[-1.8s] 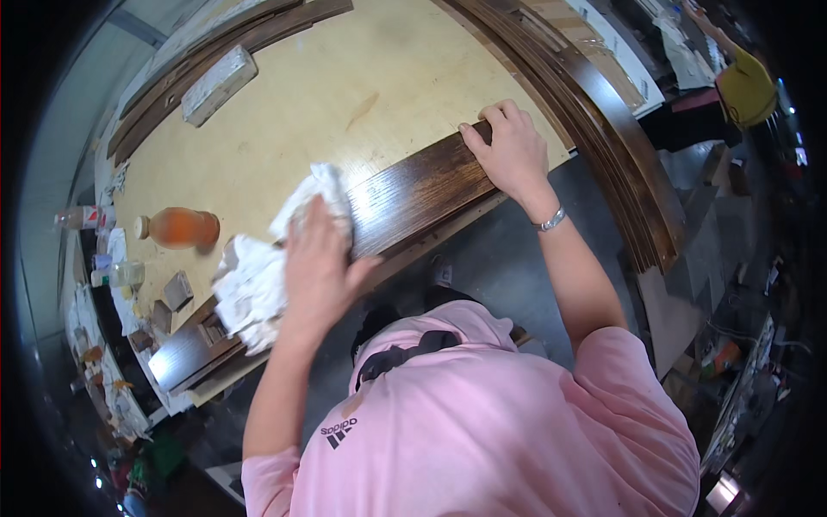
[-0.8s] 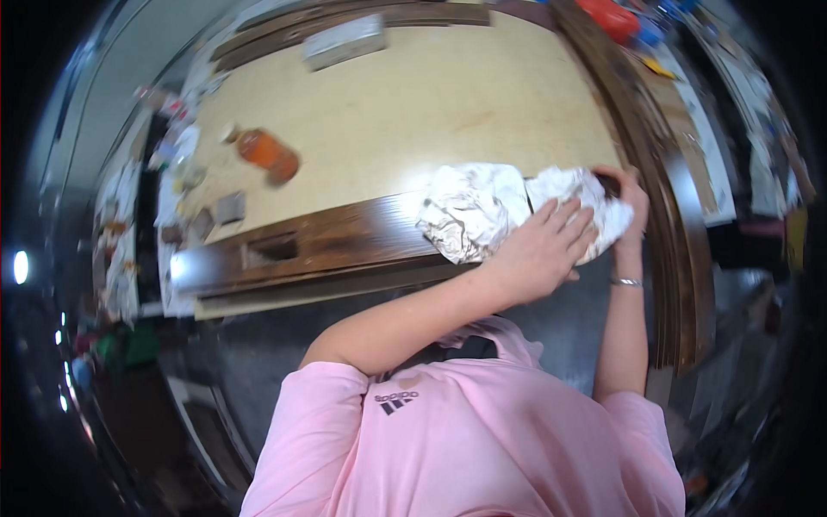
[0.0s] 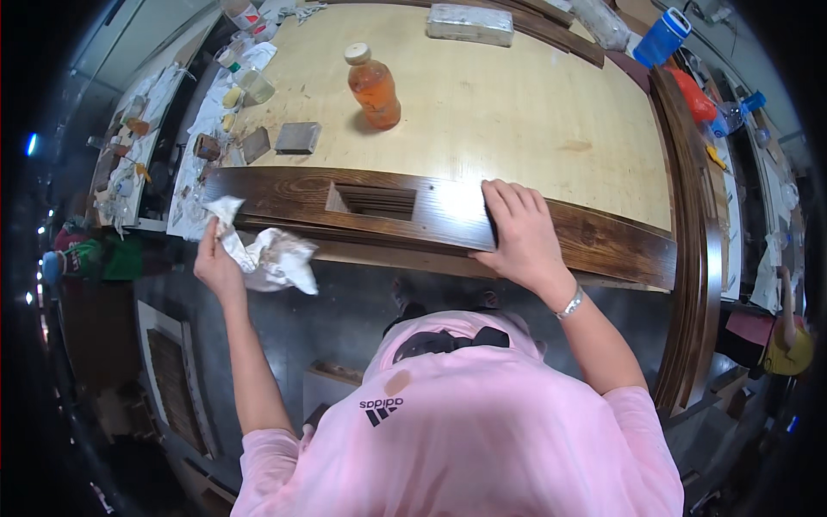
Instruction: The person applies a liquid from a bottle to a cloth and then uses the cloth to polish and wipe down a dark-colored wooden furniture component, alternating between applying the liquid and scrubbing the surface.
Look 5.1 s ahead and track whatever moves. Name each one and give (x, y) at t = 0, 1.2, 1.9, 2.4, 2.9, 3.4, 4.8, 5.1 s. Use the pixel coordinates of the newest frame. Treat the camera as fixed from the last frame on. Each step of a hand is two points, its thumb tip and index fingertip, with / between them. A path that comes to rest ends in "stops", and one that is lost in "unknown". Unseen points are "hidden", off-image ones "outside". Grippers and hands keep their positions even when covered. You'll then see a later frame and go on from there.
white cloth: (265, 251) (273, 197) (316, 187) (293, 190) (294, 195) (320, 200) (240, 208) (271, 218)
dark wooden plank with rectangular cutout: (455, 213) (439, 210) (440, 208) (439, 207) stops
left hand: (236, 228)/(232, 208) (284, 193)/(265, 162) (321, 199)/(322, 170) (316, 191)/(316, 168) (297, 172)/(299, 163) (313, 168)/(311, 165) (242, 180)/(238, 175) (260, 195)/(256, 190)
right hand: (479, 251)/(490, 183) (500, 248)/(499, 184) (495, 251)/(496, 185) (491, 248)/(494, 185) (486, 248)/(487, 184) (489, 248)/(489, 186) stops

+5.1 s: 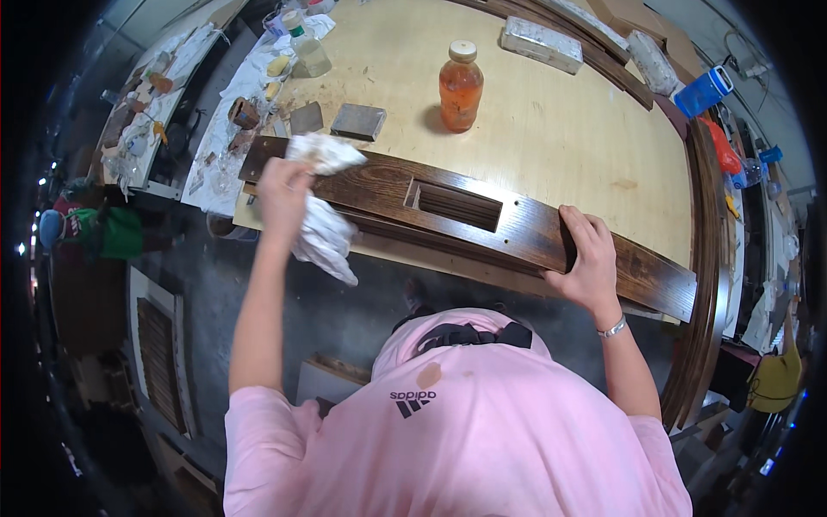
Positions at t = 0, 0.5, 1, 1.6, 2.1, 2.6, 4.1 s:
white cloth: (322, 207) (363, 215) (476, 230) (289, 219) (326, 188) (435, 198) (240, 210)
dark wooden plank with rectangular cutout: (507, 220) (525, 230) (517, 234) (528, 233) (539, 211) (523, 227) (407, 188)
thin metal scraper blade: (280, 127) (280, 127) (280, 127) (280, 127) (280, 127) (280, 127) (256, 155)
left hand: (312, 180)/(310, 174) (352, 200)/(343, 183) (453, 264)/(472, 245) (249, 210)/(256, 187) (297, 188)/(303, 160) (415, 200)/(430, 180) (228, 170)/(230, 158)
right hand: (554, 270)/(564, 210) (548, 272)/(563, 213) (547, 278)/(559, 226) (555, 276)/(564, 227) (565, 236)/(571, 195) (550, 275)/(554, 222) (299, 175)/(298, 169)

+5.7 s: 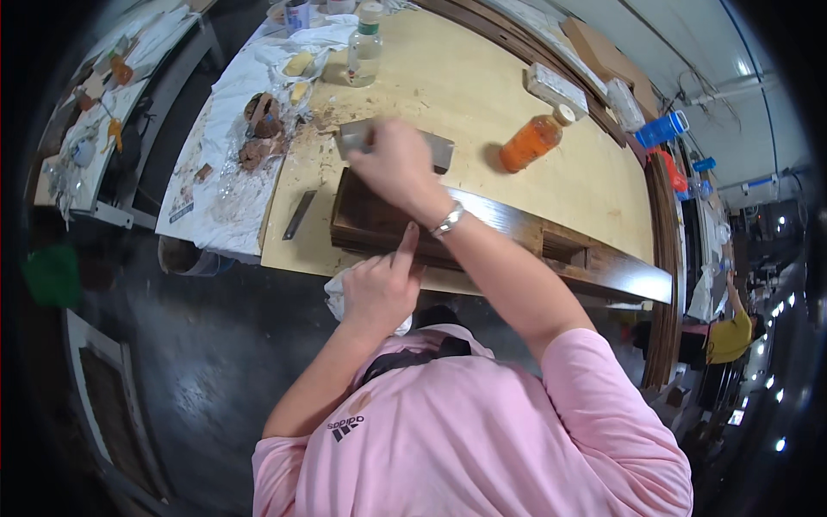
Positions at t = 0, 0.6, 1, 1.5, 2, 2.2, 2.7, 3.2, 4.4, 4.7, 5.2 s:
white cloth: (344, 297) (400, 305) (460, 279) (517, 247) (450, 282) (433, 282) (423, 268) (429, 274) (350, 190) (336, 203) (345, 215)
dark wooden plank with rectangular cutout: (575, 255) (563, 252) (559, 255) (573, 251) (562, 253) (559, 250) (551, 247) (552, 247) (567, 251) (560, 249) (576, 253)
gray sanding sponge: (358, 137) (463, 188) (569, 228) (635, 258) (649, 267) (656, 269) (649, 291) (630, 304) hidden hidden (562, 275)
left hand: (416, 273)/(415, 227) (388, 266)/(397, 223) (448, 224)/(453, 197) (504, 223)/(511, 199) (456, 203)/(461, 184) (444, 190)/(444, 176) (440, 180)/(430, 172) (443, 181)/(435, 173) (351, 175)/(347, 167) (356, 177)/(353, 170) (347, 172)/(354, 161)
right hand: (352, 157)/(370, 153) (481, 197)/(493, 199) (584, 232)/(590, 236) (642, 260)/(643, 265) (660, 272)/(661, 273) (662, 275)/(663, 274) (657, 300)/(658, 298) (645, 307)/(650, 307) (318, 244)/(318, 235) (326, 254)/(327, 245) (566, 285)/(574, 280)

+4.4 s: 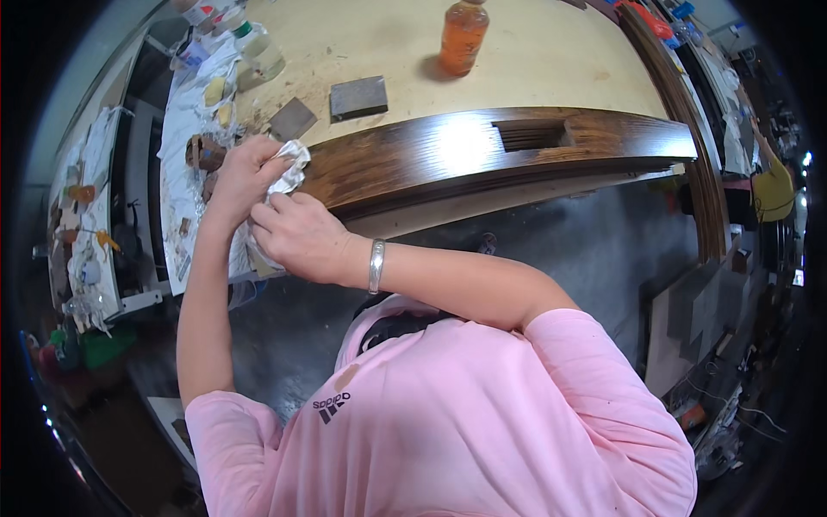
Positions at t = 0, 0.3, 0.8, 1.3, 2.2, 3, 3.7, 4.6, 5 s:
white cloth: (282, 181) (275, 199) (281, 207) (302, 185) (417, 143) (640, 131) (709, 119) (710, 155) (693, 155)
dark wooden plank with rectangular cutout: (543, 134) (529, 135) (552, 133) (566, 115) (551, 132) (558, 133) (559, 133) (636, 136) (630, 137)
gray sanding sponge: hidden hidden (560, 162) (457, 119) (291, 120) stops
left hand: (285, 164)/(282, 158) (290, 163)/(288, 158) (275, 165)/(278, 152) (443, 152)/(446, 98) (347, 143)/(344, 141) (322, 145)/(310, 156) (360, 124)/(351, 100) (578, 149)/(576, 104) (578, 149)/(581, 102)
right hand: (279, 243)/(275, 235) (291, 247)/(286, 239) (565, 172)/(571, 163) (468, 127)/(467, 103) (376, 193)/(358, 162) (601, 121)/(600, 109) (688, 116)/(690, 113) (679, 141)/(678, 136) (655, 151)/(658, 136)

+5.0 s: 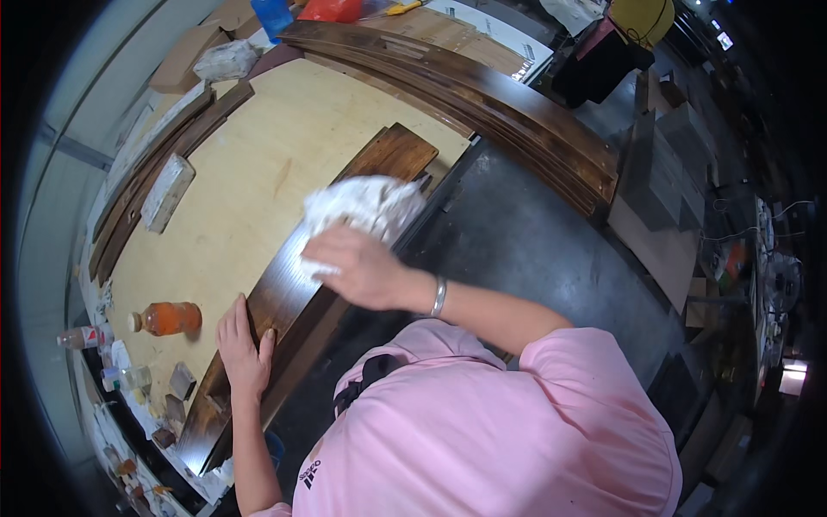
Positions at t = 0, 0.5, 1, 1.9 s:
white cloth: (362, 213) (196, 442) (229, 452) (189, 434)
dark wooden plank with rectangular cutout: (287, 284) (219, 374) (270, 316) (322, 315)
left hand: (272, 333)/(239, 296) (174, 429)/(154, 422) (194, 443)/(181, 440) (159, 438)/(140, 425)
right hand: (319, 267)/(308, 244) (288, 352)/(232, 301) (285, 349)/(240, 312) (282, 342)/(290, 326)

